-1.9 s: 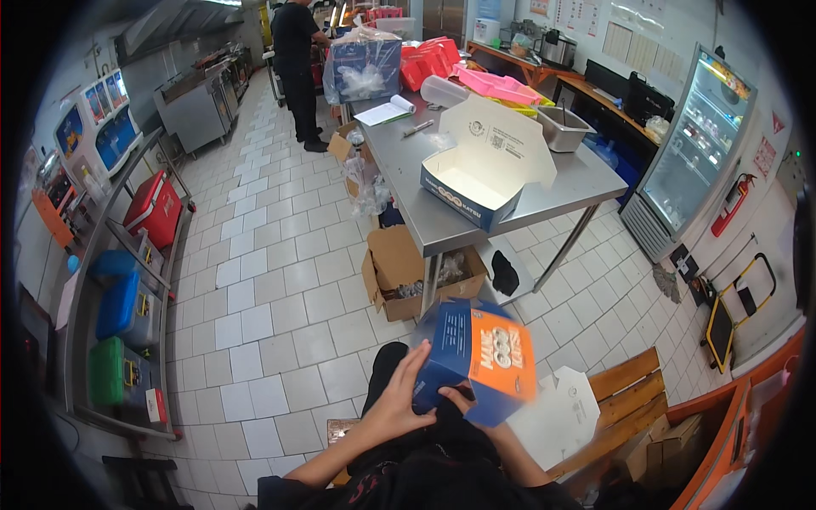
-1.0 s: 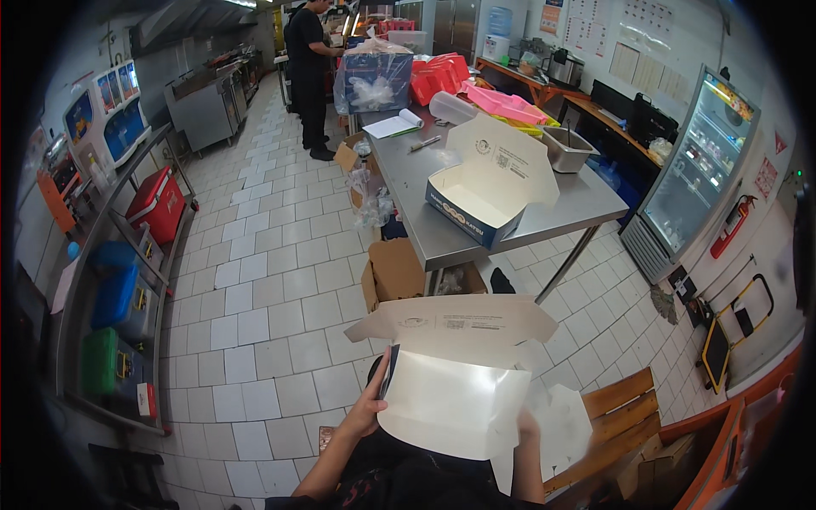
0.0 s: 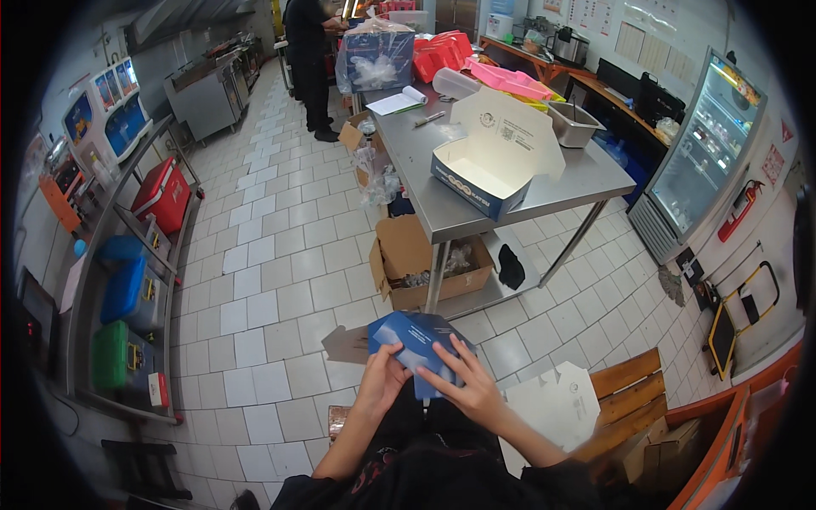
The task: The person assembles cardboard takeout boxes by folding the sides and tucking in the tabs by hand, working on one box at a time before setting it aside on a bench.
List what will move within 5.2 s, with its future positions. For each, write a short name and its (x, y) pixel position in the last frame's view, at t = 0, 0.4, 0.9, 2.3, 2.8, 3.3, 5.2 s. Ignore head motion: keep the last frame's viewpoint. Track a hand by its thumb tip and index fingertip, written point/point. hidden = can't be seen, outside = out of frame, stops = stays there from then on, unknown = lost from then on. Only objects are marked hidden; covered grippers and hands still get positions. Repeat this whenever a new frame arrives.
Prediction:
blue and orange cardboard takeout box: (414, 347) (403, 357) (392, 354) (436, 310) (434, 316) (425, 325) (482, 150)
left hand: (395, 338)/(407, 336) (391, 341)/(400, 339) (390, 340)/(397, 336) (388, 330)/(393, 324) (394, 336)/(403, 333) (416, 347)/(404, 339) (343, 479)/(341, 484)
right hand: (442, 392)/(425, 369) (432, 385)/(428, 358) (427, 395)/(419, 378) (468, 360)/(478, 324) (469, 357)/(474, 324) (471, 366)/(484, 325) (517, 156)/(544, 167)

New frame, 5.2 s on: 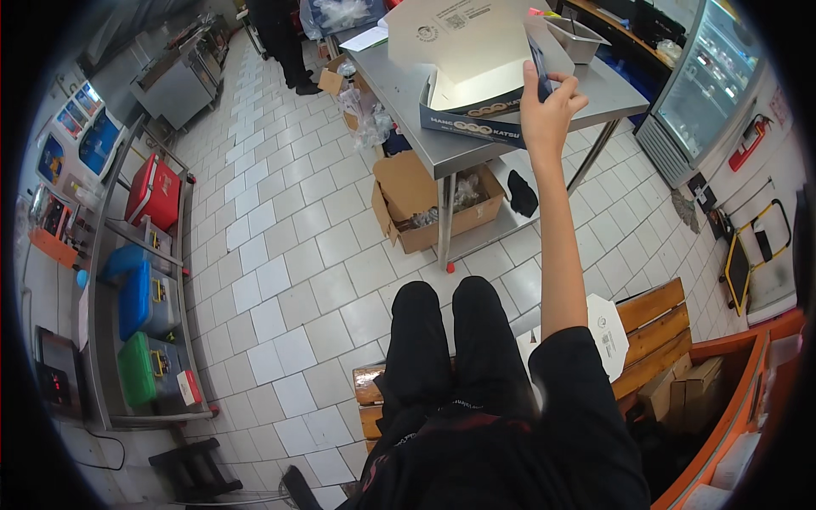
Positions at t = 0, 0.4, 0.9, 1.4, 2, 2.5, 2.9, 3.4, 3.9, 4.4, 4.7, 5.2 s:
blue and orange cardboard takeout box: (478, 64) (483, 71) (486, 89) stops
blue and orange cardboard takeout box: (597, 339) (597, 339) (597, 339) (597, 339) (602, 342) (622, 337) (635, 336) (566, 323) (527, 319) (489, 296) (493, 297) (536, 297)
left hand: (379, 440)/(378, 446) (377, 438)/(375, 443) (371, 442)/(366, 446) (443, 329)/(434, 319) (460, 360)/(456, 349) (484, 356)/(483, 350) (514, 339)/(524, 350) (480, 322)/(509, 335) (482, 329)/(489, 324) (486, 333)/(471, 313) (507, 363)/(477, 301) (484, 352)/(492, 289)
right hand: (522, 69)/(554, 80) (512, 91)/(550, 86) (540, 284)/(562, 262) (543, 388)/(548, 371) (539, 391)/(543, 371) (583, 372)/(585, 360) (562, 399)/(553, 374) (514, 401)/(491, 387) (502, 398)/(483, 390) (493, 360)/(498, 358) (505, 354)/(502, 350) (523, 329)/(528, 319)

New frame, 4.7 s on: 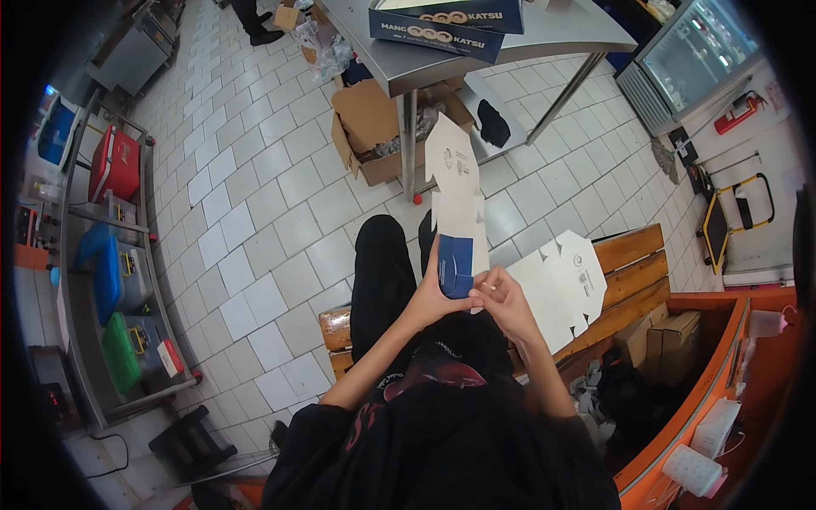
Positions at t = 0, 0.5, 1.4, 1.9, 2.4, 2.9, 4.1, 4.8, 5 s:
blue and orange cardboard takeout box: (456, 223) (505, 224) (442, 226) (431, 230) (431, 247) (422, 226) (386, 245) (393, 222) (404, 219)
left hand: (481, 302)/(445, 233) (453, 291)/(460, 218) (378, 271)/(355, 206) (343, 275)/(357, 236) (420, 268)/(399, 239) (375, 227)/(377, 217) (364, 228)/(376, 211) (370, 235)/(394, 216) (333, 232)/(372, 213)
right hand: (478, 292)/(474, 288) (497, 265)/(503, 254) (543, 239)/(534, 226) (534, 249)/(504, 214) (445, 272)/(458, 220) (427, 308)/(413, 277) (427, 298)/(410, 269) (428, 264)/(440, 213) (445, 261)/(440, 220)

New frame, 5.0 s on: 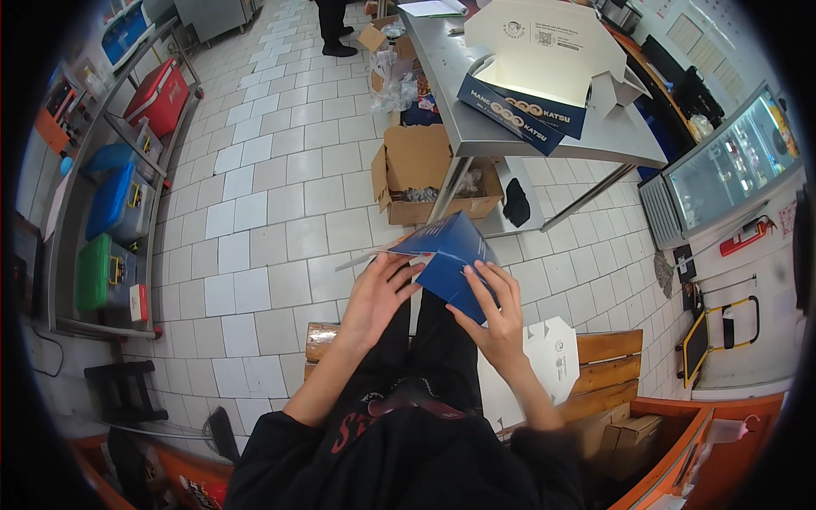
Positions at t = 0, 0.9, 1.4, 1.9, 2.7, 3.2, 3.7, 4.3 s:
blue and orange cardboard takeout box: (440, 261) (436, 257) (429, 255) (478, 129) (549, 53) stops
left hand: (375, 251)/(411, 247) (440, 286)/(429, 277) (445, 290)/(442, 263) (387, 110)/(380, 104) (458, 12)/(443, 24) (475, 274)/(479, 279) (491, 327)/(502, 335) (505, 360)/(507, 364)
right hand: (458, 308)/(470, 272) (460, 307)/(487, 275) (485, 276)/(517, 249) (566, 261)/(555, 241) (477, 379)/(490, 366) (511, 380)/(514, 385) (494, 408)/(491, 378) (479, 414)/(475, 394)

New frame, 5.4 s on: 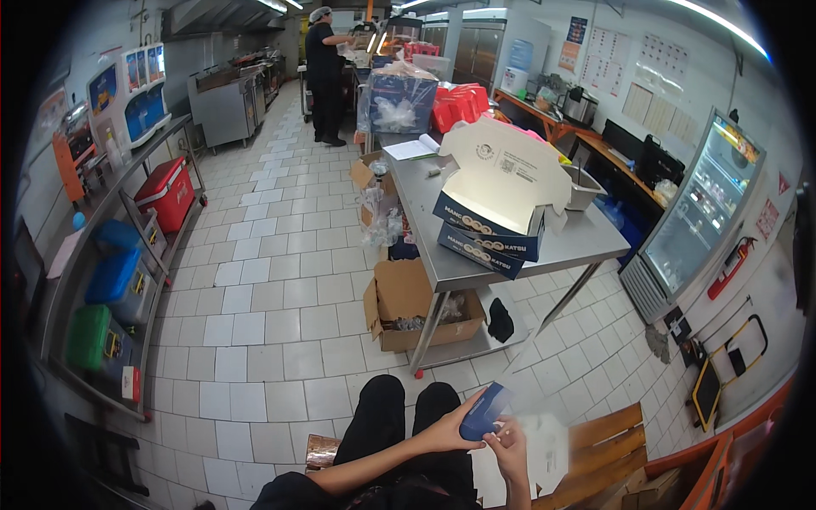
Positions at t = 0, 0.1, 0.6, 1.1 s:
blue and orange cardboard takeout box: (500, 402) (508, 390) (509, 385) (497, 396)
left hand: (482, 448)/(487, 391) (482, 449)/(496, 396) (463, 435)/(488, 392) (466, 430)/(480, 383)
right hand: (489, 434)/(497, 431) (521, 416)/(521, 416) (542, 412)/(520, 408) (497, 415)/(504, 412)

